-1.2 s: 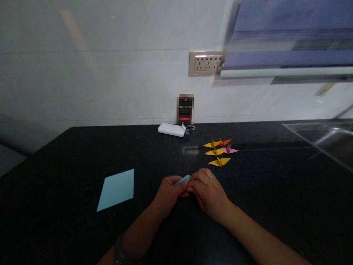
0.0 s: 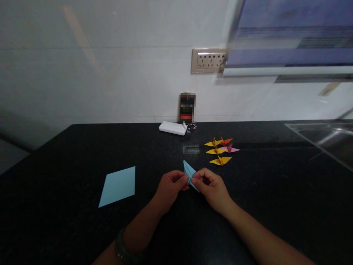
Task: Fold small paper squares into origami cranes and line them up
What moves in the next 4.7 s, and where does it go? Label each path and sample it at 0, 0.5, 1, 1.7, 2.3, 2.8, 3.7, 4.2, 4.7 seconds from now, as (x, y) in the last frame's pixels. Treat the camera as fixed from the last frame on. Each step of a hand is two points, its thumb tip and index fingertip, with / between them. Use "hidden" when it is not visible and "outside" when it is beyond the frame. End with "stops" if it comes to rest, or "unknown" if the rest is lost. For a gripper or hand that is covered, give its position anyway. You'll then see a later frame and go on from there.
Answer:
partly folded light blue origami paper: (191, 176) (189, 177) (191, 184) (187, 175) (188, 176) (189, 177) stops
left hand: (190, 176)/(190, 180) (188, 174)/(188, 182) (190, 179)/(190, 188) (188, 175)/(191, 176) (189, 178)/(192, 179) (190, 178)/(193, 180) (191, 178)/(194, 178) (191, 178)/(194, 184) (192, 178)/(193, 185)

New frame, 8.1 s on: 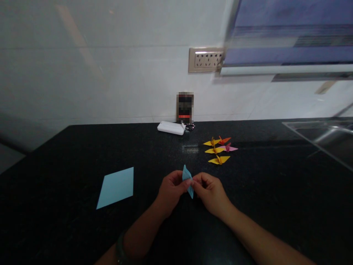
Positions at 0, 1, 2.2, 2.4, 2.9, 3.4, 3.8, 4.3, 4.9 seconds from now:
left hand: (192, 181)/(190, 179) (189, 178)/(187, 176) (192, 180)/(194, 181) (192, 179)/(194, 182) (186, 174)/(189, 177) (190, 178)/(191, 181) (189, 178)/(187, 180) (188, 178)/(187, 181) (192, 182)/(189, 179)
right hand: (191, 181)/(192, 186) (192, 182)/(194, 189) (196, 179)/(192, 180) (196, 181)/(191, 181) (192, 185)/(184, 179) (193, 180)/(189, 178) (192, 181)/(188, 181) (192, 183)/(189, 185) (192, 182)/(190, 186)

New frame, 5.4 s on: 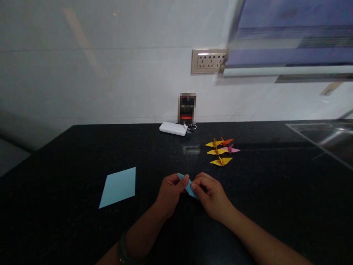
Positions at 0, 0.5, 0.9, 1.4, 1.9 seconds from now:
partly folded light blue origami paper: (188, 186) (192, 179) stops
left hand: (190, 177)/(190, 185) (190, 176)/(190, 177) (190, 179)/(189, 183) (192, 180)/(192, 181) (191, 180)/(191, 180)
right hand: (193, 184)/(194, 193) (195, 179)/(196, 188) (193, 180)/(192, 185) (195, 178)/(196, 180) (196, 178)/(195, 179)

